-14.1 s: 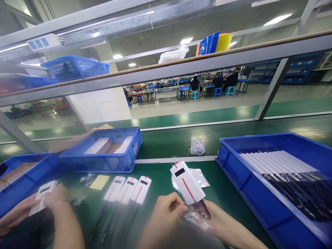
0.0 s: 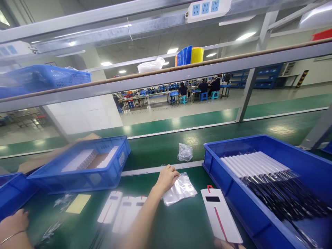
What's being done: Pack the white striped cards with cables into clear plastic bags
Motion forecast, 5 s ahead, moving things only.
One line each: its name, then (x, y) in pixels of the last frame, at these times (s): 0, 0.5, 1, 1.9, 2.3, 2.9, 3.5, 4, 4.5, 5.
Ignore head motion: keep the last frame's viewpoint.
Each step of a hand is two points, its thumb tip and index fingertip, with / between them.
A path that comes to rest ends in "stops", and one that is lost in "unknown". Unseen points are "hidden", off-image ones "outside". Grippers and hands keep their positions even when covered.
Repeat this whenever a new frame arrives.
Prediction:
white card with red stripe and black cable: hidden hidden (223, 193) (179, 182) (178, 185) (178, 188) (179, 190) (171, 202) (171, 204) (170, 206)
clear plastic bag: (179, 188) (179, 188) (171, 174) (160, 223) (164, 223) (173, 230) (182, 227) (186, 237) (188, 241) (186, 241)
left hand: (179, 175)/(180, 177) (177, 175)/(180, 177) (162, 165)/(162, 171) (154, 211)/(152, 223) (158, 217)/(163, 220) (168, 224)/(175, 232) (178, 237)/(190, 239) (177, 241)/(187, 234) (176, 232)/(172, 244) (173, 226)/(171, 239)

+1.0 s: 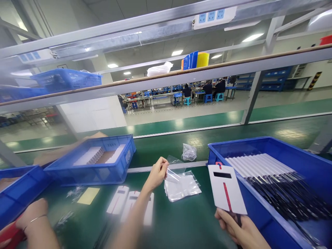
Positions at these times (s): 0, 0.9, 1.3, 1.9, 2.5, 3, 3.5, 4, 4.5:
white card with red stripe and black cable: (226, 189) (184, 177) (184, 180) (183, 182) (184, 185) (177, 195) (176, 197) (176, 199) (181, 183)
clear plastic bag: (176, 170) (167, 213) (171, 213) (179, 219) (187, 218) (191, 226) (193, 229) (190, 230) (184, 221)
left hand: (168, 162)/(168, 167) (162, 201)/(160, 212) (166, 206)/(170, 210) (175, 213)/(181, 220) (183, 225)/(195, 227) (183, 228)/(192, 223) (182, 221)/(178, 230) (179, 216)/(177, 227) (185, 233)/(178, 228)
right hand: (215, 206)/(217, 222) (175, 200)/(179, 210) (171, 206)/(177, 213) (177, 211)/(181, 218) (180, 219)/(183, 220) (184, 238)/(188, 236) unknown

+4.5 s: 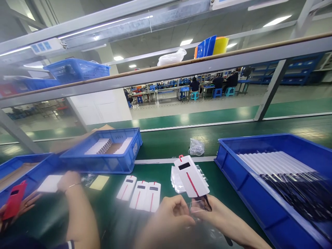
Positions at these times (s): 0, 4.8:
clear plastic bag: (194, 212) (181, 222)
left hand: (195, 223)/(187, 217) (178, 205)/(166, 220)

